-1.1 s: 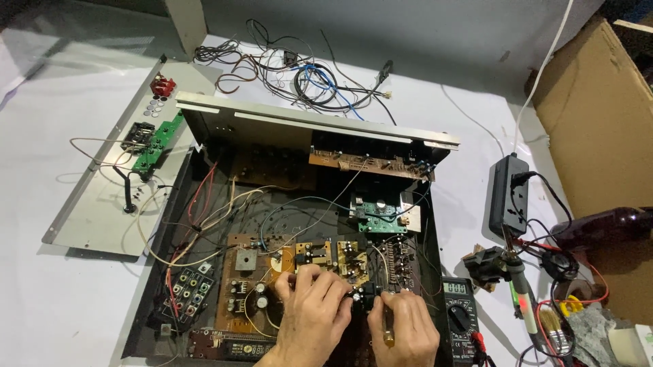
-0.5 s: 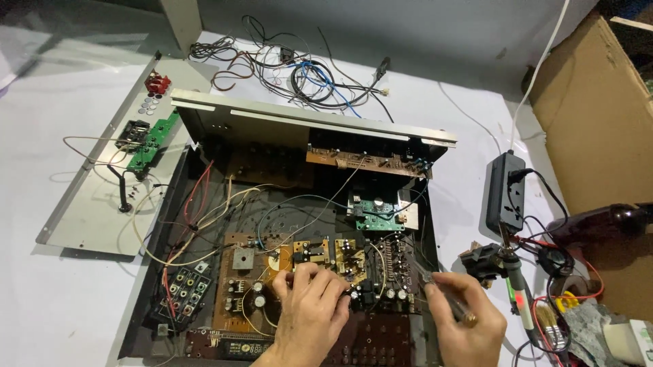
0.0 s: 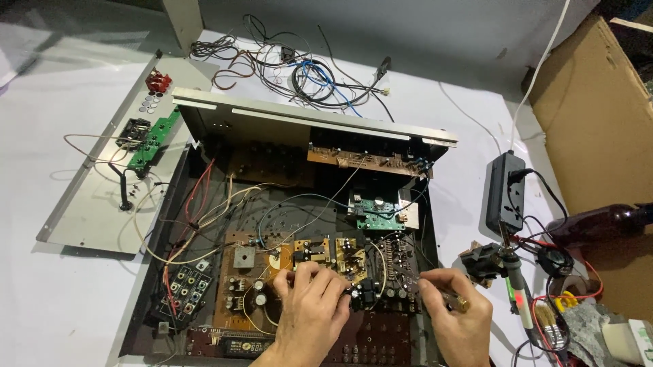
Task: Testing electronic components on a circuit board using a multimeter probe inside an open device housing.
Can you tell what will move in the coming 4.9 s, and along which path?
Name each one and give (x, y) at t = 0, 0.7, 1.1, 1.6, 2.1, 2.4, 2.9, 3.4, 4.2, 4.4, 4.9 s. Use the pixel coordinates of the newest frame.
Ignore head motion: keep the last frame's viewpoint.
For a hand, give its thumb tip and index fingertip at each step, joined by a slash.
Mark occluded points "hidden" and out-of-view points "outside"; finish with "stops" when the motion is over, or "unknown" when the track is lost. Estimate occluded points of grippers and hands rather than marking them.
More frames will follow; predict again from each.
small screwdriver with translucent amber handle: (449, 297) (448, 296) (448, 297) (447, 296) (447, 296) (445, 298) (447, 297) (403, 319) (414, 315) (394, 319) (392, 319)
right hand: (425, 282)/(422, 281) (424, 281)/(421, 281) (424, 281)/(420, 282) (423, 281)/(419, 280) (422, 281)/(419, 281) (419, 282)/(416, 283) (421, 282)/(418, 281) (387, 299)/(389, 298) (397, 291)/(401, 295) (383, 296)/(386, 300) (379, 293)/(386, 300)

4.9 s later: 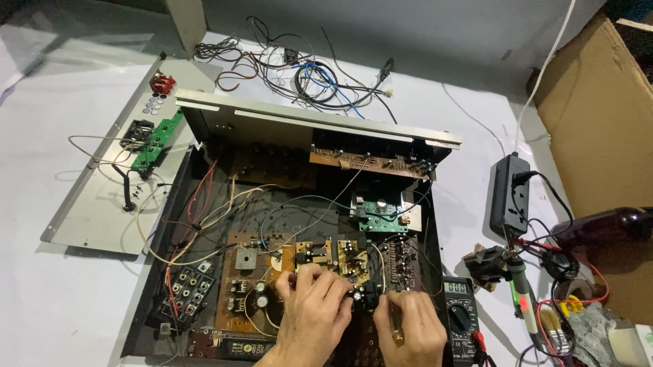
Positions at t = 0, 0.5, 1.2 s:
small screwdriver with translucent amber handle: (395, 322) (430, 324) (436, 309)
right hand: (382, 296)/(389, 303) (410, 293)/(414, 297) (412, 288)/(414, 292)

